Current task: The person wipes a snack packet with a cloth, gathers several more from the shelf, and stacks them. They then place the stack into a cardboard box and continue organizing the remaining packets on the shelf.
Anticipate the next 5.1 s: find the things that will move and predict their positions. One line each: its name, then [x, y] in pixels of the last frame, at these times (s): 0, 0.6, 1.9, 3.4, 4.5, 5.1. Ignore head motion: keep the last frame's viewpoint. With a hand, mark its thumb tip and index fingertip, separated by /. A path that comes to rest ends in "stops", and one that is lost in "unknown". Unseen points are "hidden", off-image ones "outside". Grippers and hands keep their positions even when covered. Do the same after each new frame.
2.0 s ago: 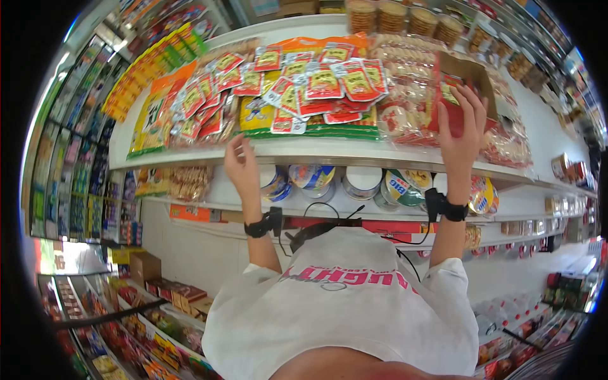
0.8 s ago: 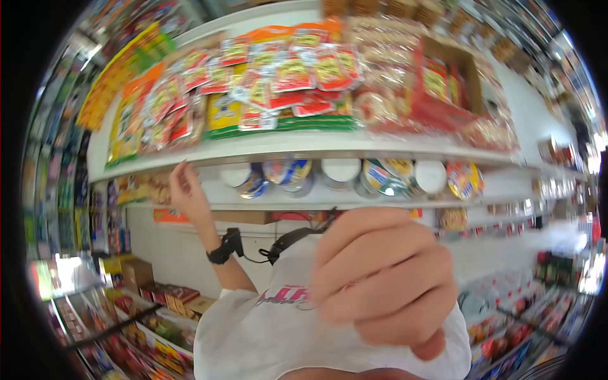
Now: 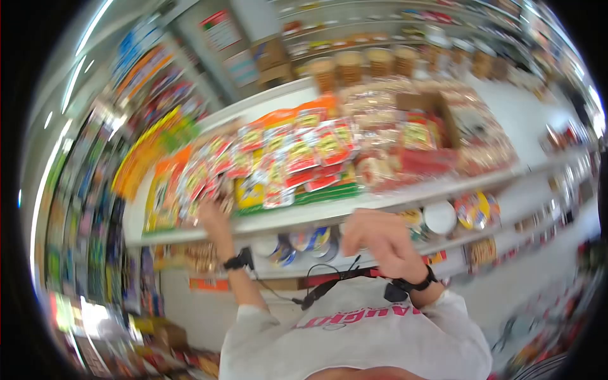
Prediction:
red cardboard box: [426, 133] [426, 133] [423, 135] [440, 159] [432, 146] [422, 129]
red snack packet: [209, 193] [345, 185] [501, 190] [410, 131] stops
left hand: [215, 205]/[213, 200] [340, 226]/[348, 214] [409, 164]/[399, 149] [422, 200]/[423, 189] [371, 194]/[367, 171] [234, 202]/[234, 201]
right hand: [362, 238]/[357, 250] [349, 199]/[341, 188] [504, 195]/[502, 186] [461, 158]/[466, 161] [434, 181]/[460, 163] [456, 169]/[457, 167]

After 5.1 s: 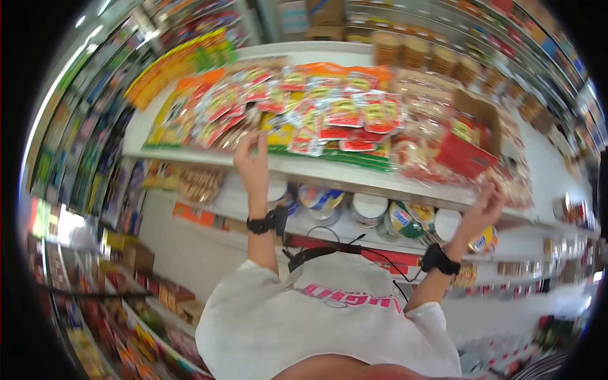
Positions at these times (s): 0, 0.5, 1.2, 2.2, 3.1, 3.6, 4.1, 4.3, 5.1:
stack of red snack packets: hidden [213, 110] [222, 95] [396, 171] [371, 204] [358, 203] [351, 185] [349, 182] [332, 171]
left hand: [263, 134]/[262, 133] [235, 123]/[213, 101] [213, 108]/[209, 103] [369, 216]/[377, 176] [353, 192]/[358, 178] [355, 180]/[358, 152] [338, 170]/[329, 140] [340, 173]/[331, 137] [302, 151]/[304, 125]
right hand: [488, 185]/[489, 185] [484, 193]/[464, 203] [482, 200]/[461, 209] [398, 176]/[395, 165] [372, 202]/[375, 185] [362, 189]/[369, 177] [369, 181]/[355, 175] [360, 184]/[365, 167] [364, 186]/[364, 168]

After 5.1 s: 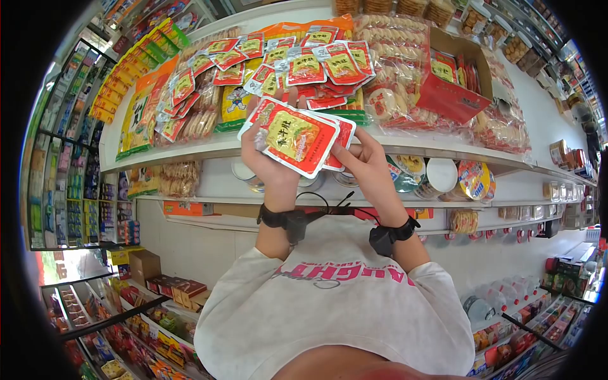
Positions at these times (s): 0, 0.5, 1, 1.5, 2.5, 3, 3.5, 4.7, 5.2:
stack of red snack packets: [296, 137] [309, 142] [318, 146] [325, 169] [349, 165] [349, 164] [288, 138] [234, 154] [268, 114]
left hand: [256, 122]/[256, 94] [277, 127]/[264, 97] [307, 140]/[288, 102] [319, 165]/[326, 118] [194, 107]/[164, 90] [178, 107]/[174, 95] [222, 167]/[219, 141] [217, 160]/[213, 150] [266, 147]/[241, 114]
right hand: [336, 147]/[334, 127] [336, 155]/[341, 133] [360, 138]/[349, 127] [338, 164]/[332, 149] [349, 163]/[348, 149] [349, 162]/[347, 148] [288, 130]/[284, 125] [237, 161]/[243, 130] [280, 142]/[298, 91]

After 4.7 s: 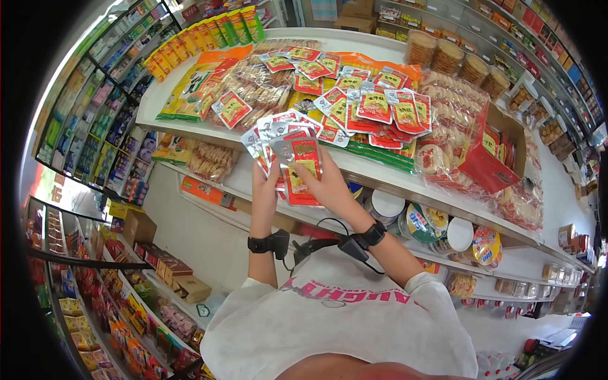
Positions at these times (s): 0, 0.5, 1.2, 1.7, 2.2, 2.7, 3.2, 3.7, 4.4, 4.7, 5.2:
stack of red snack packets: [293, 160] [343, 136] [364, 144] [376, 146] [381, 154] [379, 153] [404, 161] [466, 192] [485, 200] [460, 185] [469, 193]
left hand: [275, 159]/[272, 148] [332, 164]/[317, 127] [367, 170]/[347, 125] [379, 173]/[357, 116] [381, 186]/[368, 127] [389, 178]/[373, 133] [410, 192]/[396, 144] [457, 194]/[456, 158] [452, 234]/[461, 206] [439, 206]/[440, 193] [444, 209]/[444, 198]
right hand: [297, 167]/[309, 141] [345, 165]/[373, 125] [361, 172]/[395, 120] [369, 174]/[402, 124] [370, 181]/[412, 126] [373, 177]/[394, 137] [397, 192]/[433, 147] [454, 199]/[475, 179] [474, 202]/[493, 192] [442, 194]/[466, 179] [463, 198]/[469, 193]

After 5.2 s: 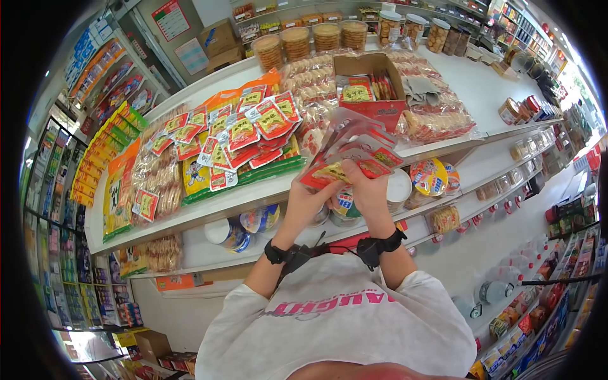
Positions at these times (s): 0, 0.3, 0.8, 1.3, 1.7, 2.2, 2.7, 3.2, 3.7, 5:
red cardboard box: [371, 88] [371, 88] [371, 88] [371, 97] [372, 111] [376, 121] [375, 116] [373, 109] [367, 108] [365, 97]
stack of red snack packets: [350, 152] [374, 146] [410, 123] [421, 139] [418, 120] [365, 118] [358, 112] [361, 107] [350, 105] [350, 78]
left hand: [338, 182]/[334, 171] [349, 178]/[346, 159] [330, 130]/[320, 98] [349, 129]/[347, 117] [359, 156]/[358, 151] [354, 163]/[351, 158] [354, 159]/[345, 154] [356, 154]/[346, 145] [356, 156]/[344, 147] [347, 131]/[340, 99]
right hand: [342, 161]/[348, 152] [371, 143]/[379, 137] [410, 115]/[420, 110] [411, 136]/[433, 128] [387, 124]/[429, 110] [349, 124]/[383, 113] [349, 122]/[378, 99] [371, 106]/[391, 90] [362, 113]/[375, 95] [346, 89]/[356, 70]

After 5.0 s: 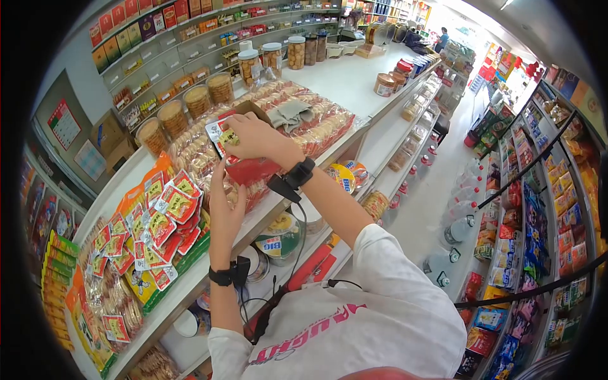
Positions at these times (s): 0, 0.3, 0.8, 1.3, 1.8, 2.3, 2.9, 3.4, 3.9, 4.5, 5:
stack of red snack packets: [226, 136] [227, 136] [233, 134] [235, 138] [239, 136] [236, 135] [230, 138] stops
red snack packet: [116, 328] [116, 328] [116, 328] [116, 328] [116, 328] [116, 328] [116, 328] [115, 328] [114, 312] [228, 249] [255, 242]
left hand: [242, 185]/[223, 161] [232, 211]/[207, 182] [203, 246]/[175, 224] [198, 252]/[172, 235] [182, 268]/[162, 255] [165, 298]/[148, 291] [159, 308]/[147, 302] [128, 322]/[114, 321] [128, 329]/[116, 317] [130, 282]/[122, 275] [135, 264]/[115, 239]
right hand: [226, 148]/[229, 126] [220, 143]/[233, 112] [224, 148]/[230, 107] [224, 150]/[226, 115] [222, 150]/[221, 123] [230, 154]/[220, 129] [222, 155]/[215, 136] [256, 219]/[248, 215] [231, 260]/[224, 262] [234, 246]/[229, 242] [260, 239]/[255, 235]

